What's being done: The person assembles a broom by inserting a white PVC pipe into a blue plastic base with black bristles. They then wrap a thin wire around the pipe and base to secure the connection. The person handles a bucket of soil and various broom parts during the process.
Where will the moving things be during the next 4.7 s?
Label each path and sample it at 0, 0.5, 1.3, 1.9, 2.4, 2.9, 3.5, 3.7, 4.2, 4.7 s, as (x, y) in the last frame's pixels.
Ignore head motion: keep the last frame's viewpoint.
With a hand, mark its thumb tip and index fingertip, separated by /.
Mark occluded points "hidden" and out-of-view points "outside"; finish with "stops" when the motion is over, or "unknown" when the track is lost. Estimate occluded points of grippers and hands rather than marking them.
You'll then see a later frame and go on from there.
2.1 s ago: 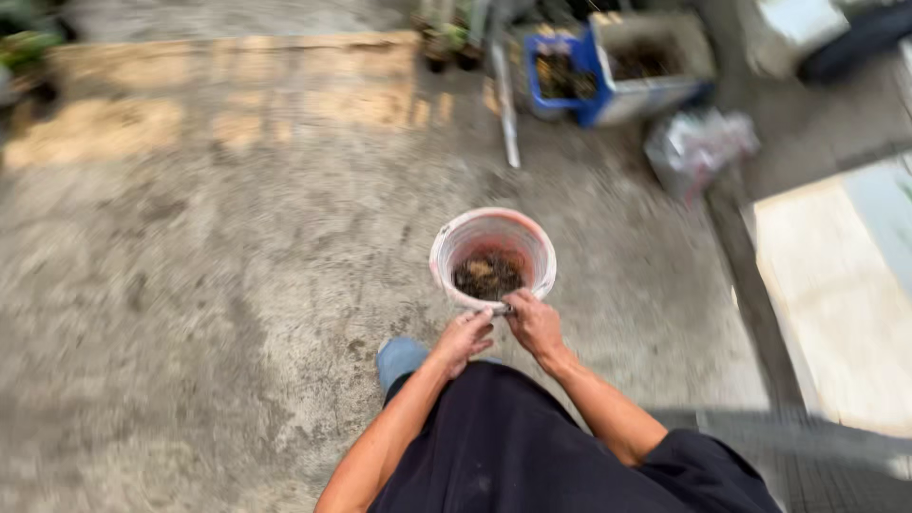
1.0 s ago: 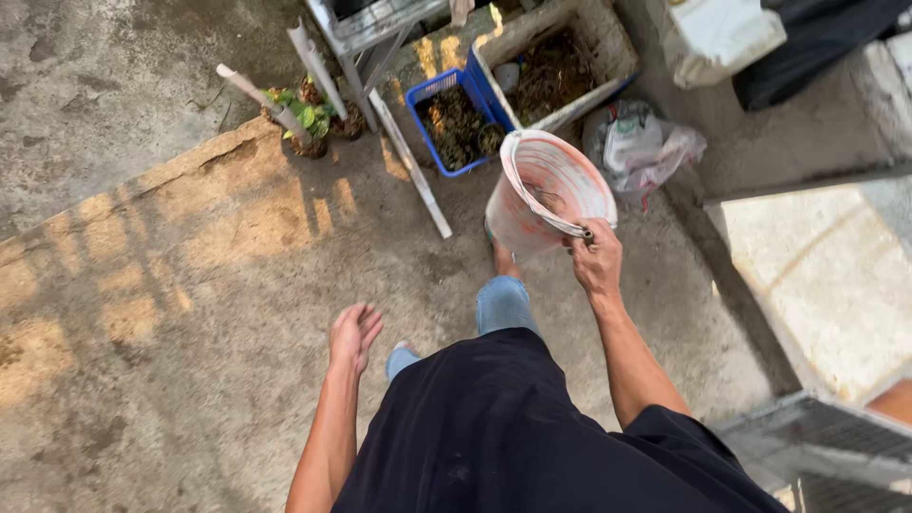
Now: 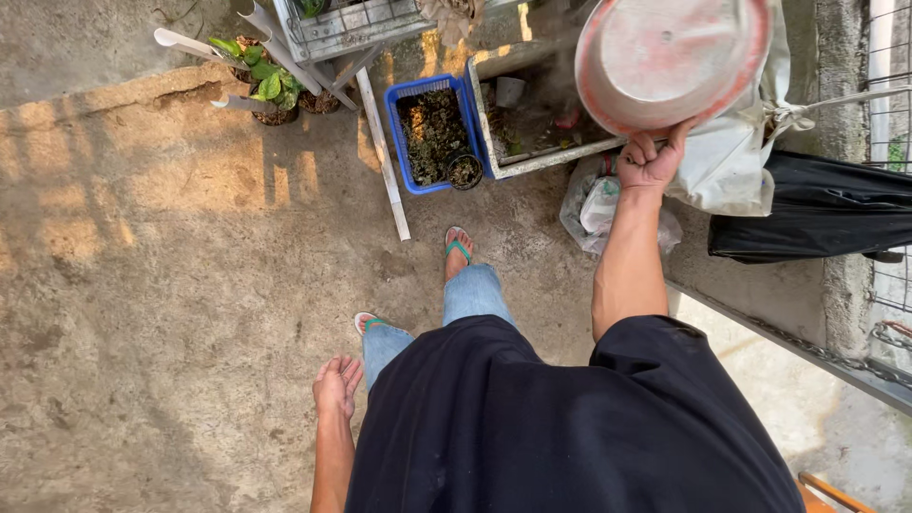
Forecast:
faded pink plastic bucket: (670, 60) (606, 117) (302, 311) (302, 413) outside outside outside outside outside outside
left hand: (337, 351)/(341, 351) (353, 307)/(365, 302) (269, 416)/(303, 371) (254, 504)/(267, 460) outside outside outside outside outside outside
right hand: (701, 113)/(671, 111) (652, 165)/(624, 181) (391, 287)/(378, 311) (348, 415)/(354, 417) outside outside outside outside outside outside

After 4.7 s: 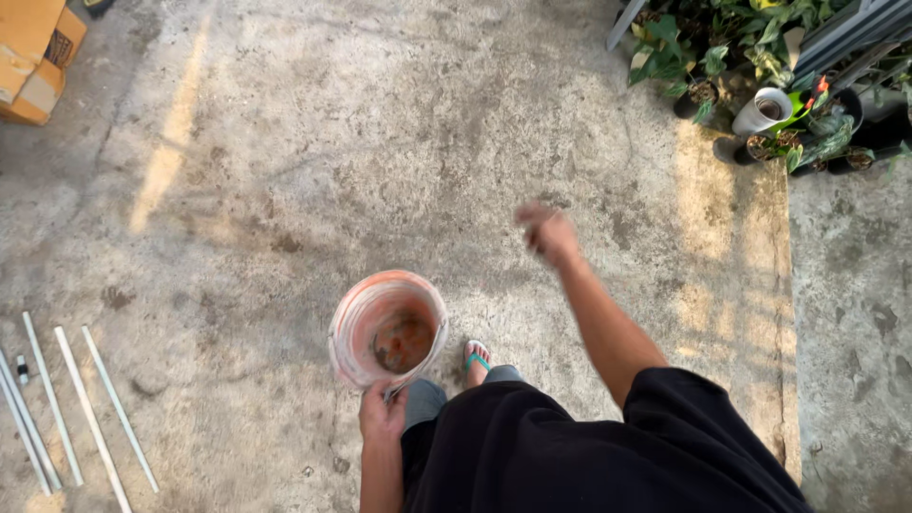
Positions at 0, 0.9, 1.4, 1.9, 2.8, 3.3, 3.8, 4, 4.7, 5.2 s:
faded pink plastic bucket: (388, 331) (299, 149) (188, 68) (123, 52) (41, 23) (88, 58) (85, 48) stops
left hand: (384, 372)/(386, 367) (250, 166)/(246, 167) (154, 70)/(159, 83) (72, 120)/(83, 131) outside outside outside outside outside outside
right hand: (529, 219)/(519, 212) (311, 124)/(316, 143) (165, 1)/(184, 12) outside outside (55, 21)/(66, 23) (53, 27)/(64, 27) outside/(4, 2) outside outside

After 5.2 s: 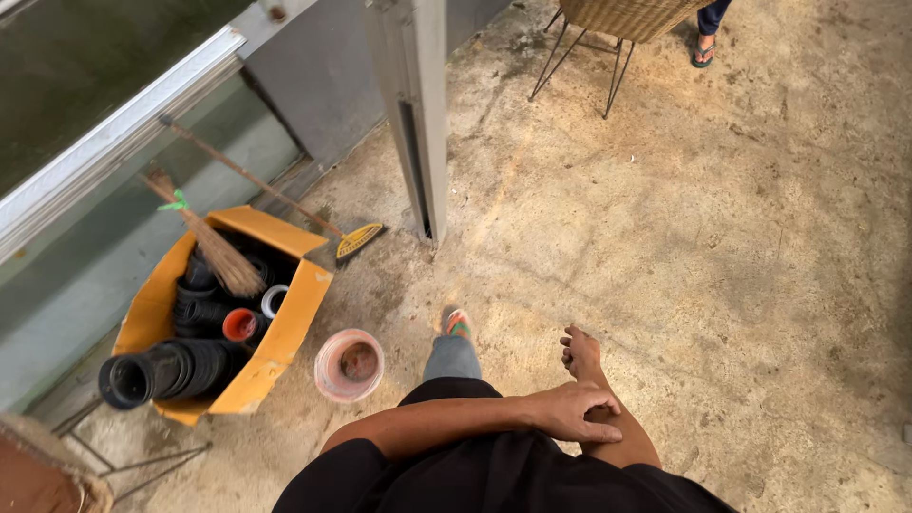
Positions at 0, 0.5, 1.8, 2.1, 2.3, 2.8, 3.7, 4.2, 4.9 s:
black thread spool with blue base: hidden outside outside outside outside outside (574, 35) (558, 71) (516, 275)
small metal tube tool: hidden hidden hidden hidden hidden hidden (623, 15) (606, 38) (535, 227)
left hand: (615, 438)/(616, 418) (640, 269)/(644, 274) outside outside outside outside (585, 0)/(575, 12) (595, 51)/(542, 68) (545, 272)/(519, 280)
right hand: (573, 322)/(565, 327) (650, 274)/(643, 279) (616, 60)/(616, 72) (594, 18)/(595, 34) (586, 18)/(587, 33) (584, 1)/(583, 14) (605, 23)/(595, 19) (591, 49)/(573, 54) (542, 251)/(521, 257)

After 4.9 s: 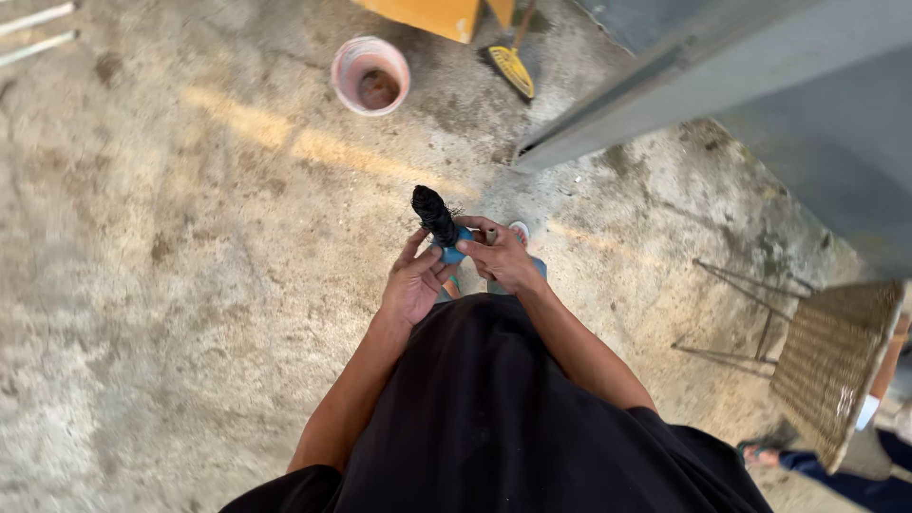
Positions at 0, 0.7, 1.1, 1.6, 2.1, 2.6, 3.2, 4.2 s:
black thread spool with blue base: (439, 222) (255, 216) (217, 304) (281, 462) outside outside outside (194, 356)
small metal tube tool: (490, 237) (333, 152) (271, 252) (333, 393) (336, 443) (356, 429) (346, 417) (250, 281)
left hand: (437, 250)/(433, 225) (288, 236)/(269, 233) (277, 305)/(258, 310) (342, 439)/(320, 457) (370, 465)/(359, 502) (406, 484)/(390, 491) (379, 474)/(371, 482) (268, 340)/(255, 344)
right hand: (458, 244)/(455, 223) (304, 186)/(293, 177) (273, 296)/(254, 287) (334, 423)/(322, 421) (355, 463)/(340, 477) (391, 454)/(361, 481) (371, 464)/(357, 467) (254, 315)/(253, 310)

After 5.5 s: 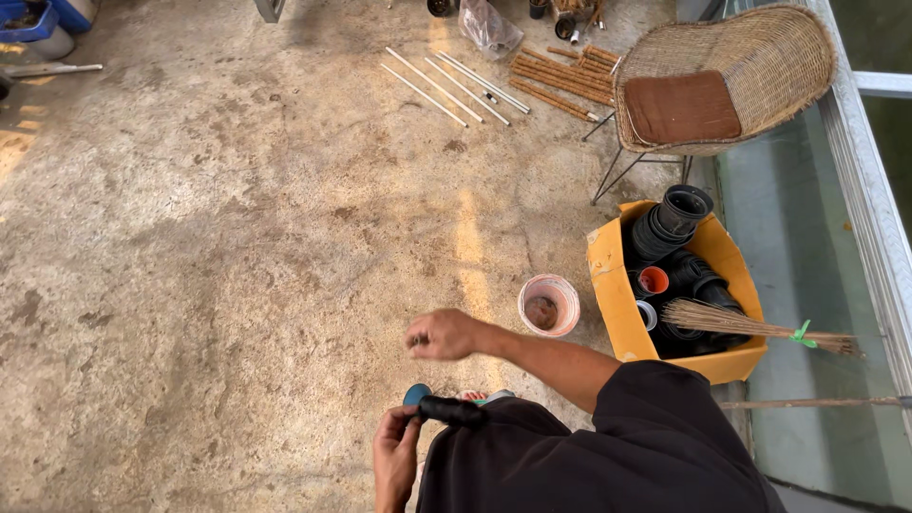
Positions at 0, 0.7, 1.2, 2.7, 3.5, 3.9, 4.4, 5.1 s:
black thread spool with blue base: (443, 409) (375, 385) (399, 389) (418, 467) (349, 447) (293, 361) (259, 258) (186, 143)
small metal tube tool: hidden (429, 358) (409, 413) (419, 384) (454, 435) (427, 345) (372, 293) (233, 173)
left hand: (416, 416)/(418, 409) (372, 419)/(362, 414) (393, 424)/(367, 416) (399, 468)/(392, 450) (345, 470)/(326, 456) (311, 391)/(287, 382) (280, 281)/(264, 278) (188, 163)/(182, 160)
right hand: (412, 355)/(415, 353) (420, 371)/(425, 373) (406, 430)/(420, 419) (402, 404)/(405, 415) (444, 452)/(463, 449) (412, 366)/(433, 368) (358, 314)/(377, 309) (215, 184)/(237, 184)

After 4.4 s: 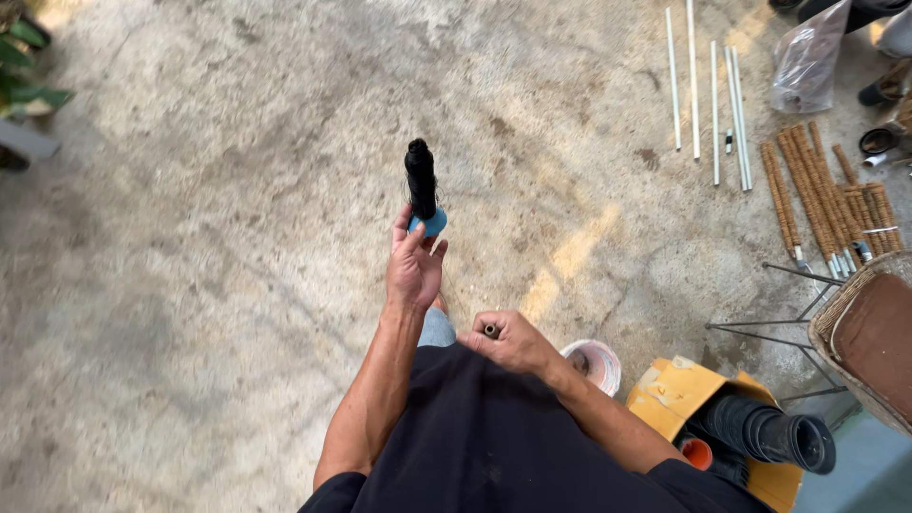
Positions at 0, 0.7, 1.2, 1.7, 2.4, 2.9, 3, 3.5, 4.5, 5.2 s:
black thread spool with blue base: (422, 187) outside outside outside outside outside outside outside outside outside
thin white PVC pipe: (673, 78) (673, 78) (673, 78) (673, 78) (673, 78) (673, 78) (673, 78) (669, 82) outside outside
small metal tube tool: (490, 331) (468, 67) outside outside outside outside outside hidden hidden hidden
left hand: (421, 229)/(409, 206) (432, 5)/outside outside outside outside outside outside outside outside outside
right hand: (463, 339)/(481, 349) (443, 66)/(461, 83) outside outside outside outside outside (672, 20)/(679, 21) outside outside

